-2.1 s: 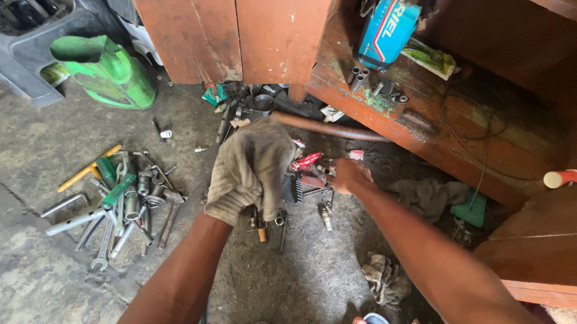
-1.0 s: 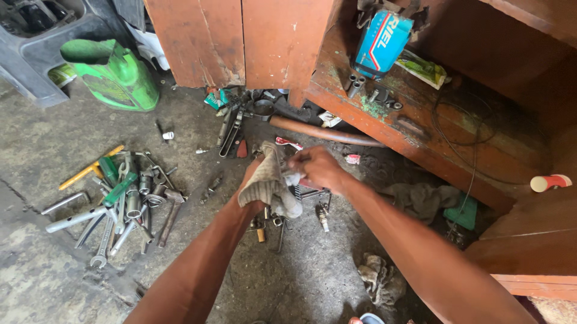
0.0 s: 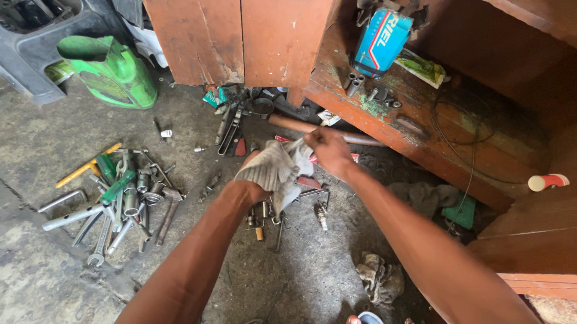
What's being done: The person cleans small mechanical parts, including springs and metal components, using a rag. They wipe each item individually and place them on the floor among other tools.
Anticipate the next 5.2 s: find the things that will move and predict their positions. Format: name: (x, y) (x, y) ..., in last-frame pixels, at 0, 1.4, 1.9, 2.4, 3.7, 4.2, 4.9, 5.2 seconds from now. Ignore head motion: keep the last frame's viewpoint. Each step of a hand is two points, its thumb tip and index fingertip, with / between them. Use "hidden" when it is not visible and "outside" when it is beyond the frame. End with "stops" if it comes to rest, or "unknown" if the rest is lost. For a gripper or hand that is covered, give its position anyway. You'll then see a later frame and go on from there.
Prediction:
grey-beige cleaning rag: (275, 171) (268, 174) (268, 171) (276, 168) (269, 171) (270, 174) (220, 187) (217, 183)
short chrome socket: hidden hidden hidden (279, 151) (290, 154) (292, 159) (195, 151) (189, 164)
left hand: (275, 150)/(288, 154) (275, 149)/(285, 152) (273, 144)/(283, 148) (277, 138)/(295, 137) (269, 148)/(273, 151) (261, 157)/(270, 153) (218, 160)/(229, 160) (213, 154)/(229, 153)
right hand: (304, 138)/(309, 142) (285, 153)/(280, 144) (284, 141)/(284, 143) (293, 139)/(290, 140) (284, 157)/(277, 146) (285, 167)/(277, 152) (209, 142)/(209, 146) (241, 150)/(245, 141)

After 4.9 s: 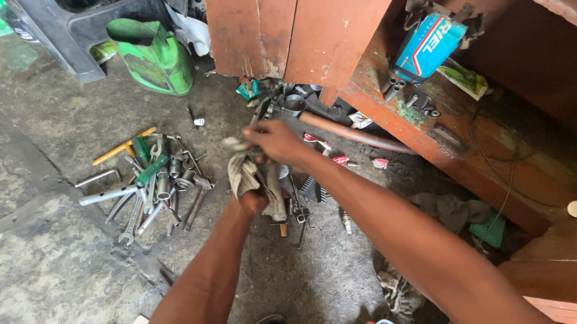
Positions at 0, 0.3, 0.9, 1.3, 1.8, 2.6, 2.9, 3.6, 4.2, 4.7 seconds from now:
grey-beige cleaning rag: (254, 180) (253, 177) (267, 165) (277, 170) (312, 173) (308, 175) (305, 172) (302, 169) stops
short chrome socket: (234, 143) (228, 156) stops
small thin metal bit: (352, 165) (352, 165) (352, 165) (357, 167) (343, 166) (332, 160) (327, 158) (340, 149) (322, 153) (322, 157)
left hand: (254, 154)/(265, 155) (252, 147)/(267, 148) (255, 142)/(270, 139) (266, 143)/(281, 141) (316, 154)/(325, 158) (307, 151)/(321, 153) (306, 153)/(314, 154) (298, 148)/(307, 148) (299, 158)/(306, 155) (297, 150)/(296, 137)
right hand: (251, 135)/(249, 140) (279, 146)/(282, 137) (364, 172)/(362, 162) (360, 171)/(366, 170) (337, 159)/(333, 164) (341, 155)/(336, 157) (323, 165)/(322, 157) (332, 154)/(329, 149) (315, 158)/(316, 155) (320, 160)/(319, 155)

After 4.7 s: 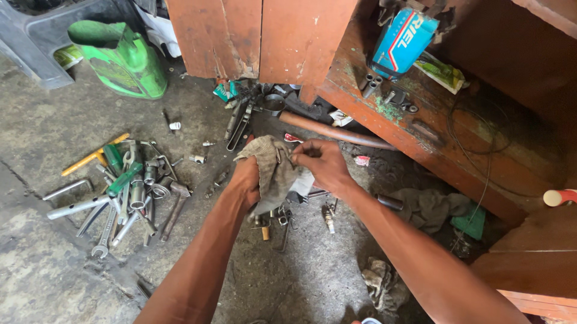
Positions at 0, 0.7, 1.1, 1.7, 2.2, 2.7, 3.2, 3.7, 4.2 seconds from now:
grey-beige cleaning rag: (275, 169) (278, 172) (280, 173) (277, 167) (279, 169) (281, 171) (282, 168) (292, 173) (274, 163)
small thin metal bit: (295, 156) (289, 154) (296, 157) (290, 159) (292, 151) (292, 156) (292, 154) (303, 141) (298, 140)
left hand: (269, 150)/(268, 136) (273, 160)/(280, 143) (275, 157)/(284, 153) (275, 160)/(282, 148) (275, 158)/(279, 142) (274, 147)/(286, 145) (278, 160)/(285, 151) (284, 152)/(294, 148) (270, 144)/(274, 140)
right hand: (293, 159)/(292, 154) (290, 161)/(293, 156) (300, 165)/(300, 161) (293, 168)/(293, 164) (292, 157)/(295, 153) (296, 163)/(296, 157) (293, 160)/(294, 157) (310, 147)/(311, 142) (300, 144)/(304, 142)

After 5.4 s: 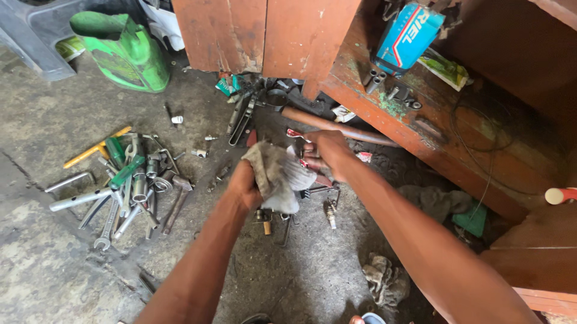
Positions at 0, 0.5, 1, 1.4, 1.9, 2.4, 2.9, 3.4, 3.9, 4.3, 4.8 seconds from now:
grey-beige cleaning rag: (277, 175) (260, 177) (265, 174) (265, 177) (266, 176) (286, 159) (282, 157) (277, 158) (269, 154) (269, 148) (265, 158)
long dark hex key: (323, 189) (323, 189) (323, 189) (326, 190) (355, 145) (329, 149) (302, 154) (303, 151) (304, 168) (301, 168) (300, 158)
left hand: (266, 151)/(280, 151) (250, 152)/(265, 151) (263, 150)/(276, 145) (260, 151)/(272, 149) (258, 145)/(270, 144) (283, 142)/(287, 135) (268, 134)/(272, 130) (265, 141)/(271, 135) (270, 144)/(268, 139) (266, 143)/(267, 132) (246, 130)/(257, 125)
right hand: (304, 137)/(299, 139) (280, 132)/(289, 128) (338, 201)/(334, 194) (346, 193)/(339, 183) (348, 141)/(346, 147) (297, 149)/(296, 147) (301, 151)/(300, 152) (318, 150)/(314, 149) (310, 157)/(306, 157) (307, 160)/(303, 160) (312, 153)/(308, 154)

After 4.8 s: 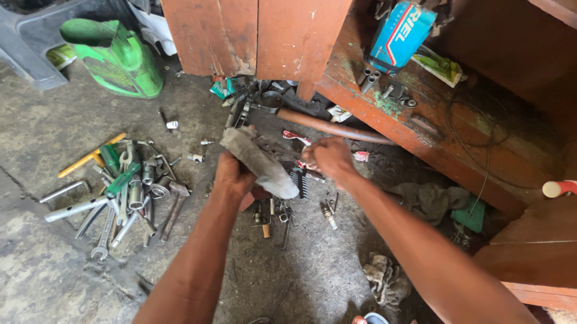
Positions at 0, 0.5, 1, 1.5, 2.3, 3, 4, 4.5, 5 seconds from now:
grey-beige cleaning rag: (259, 161) (280, 187) (274, 174) (281, 165) (277, 176) (276, 192) (278, 189) (267, 175) (261, 169)
long dark hex key: (293, 160) (294, 171) (283, 161) (299, 155) (284, 169) (273, 182) (293, 173) (291, 166) (285, 169)
left hand: (239, 134)/(250, 129) (277, 175)/(285, 171) (269, 152)/(277, 150) (270, 155)/(276, 153) (271, 157)/(274, 152) (257, 146)/(262, 153) (263, 181)/(273, 175) (266, 164)/(269, 156) (266, 151)/(259, 145)
right hand: (306, 154)/(302, 155) (312, 153)/(310, 147) (283, 173)/(286, 167) (296, 163)/(307, 148) (283, 176)/(288, 170) (278, 181)/(279, 183) (313, 171)/(312, 175) (308, 167)/(305, 167) (293, 162)/(294, 168)

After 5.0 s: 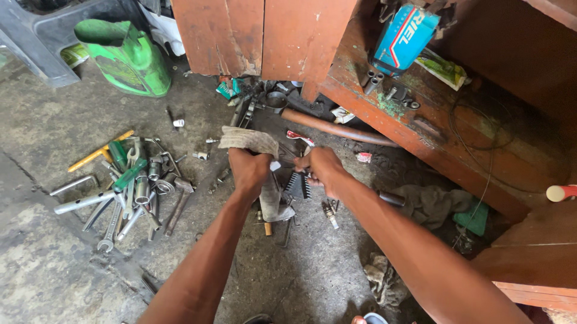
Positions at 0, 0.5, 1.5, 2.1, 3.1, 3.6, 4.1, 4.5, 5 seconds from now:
grey-beige cleaning rag: (263, 167) (255, 170) (250, 188) (240, 179) (278, 172) (279, 169) (271, 179) (285, 166) (270, 169)
slim silver metal rod: hidden hidden (314, 178) (314, 178) (306, 140) (292, 150) (292, 158) (292, 166) (292, 177)
left hand: (269, 149)/(263, 143) (256, 157)/(253, 141) (238, 167)/(250, 166) (217, 140)/(235, 143) (264, 156)/(275, 150) (257, 150)/(274, 152) (248, 146)/(263, 147) (264, 155)/(274, 151) (261, 155)/(265, 151)
right hand: (296, 160)/(296, 166) (296, 160)/(303, 166) (273, 143)/(276, 148) (327, 184)/(324, 175) (287, 149)/(293, 145) (292, 149)/(298, 161) (276, 152)/(278, 163) (311, 145)/(314, 154) (279, 152)/(278, 159)

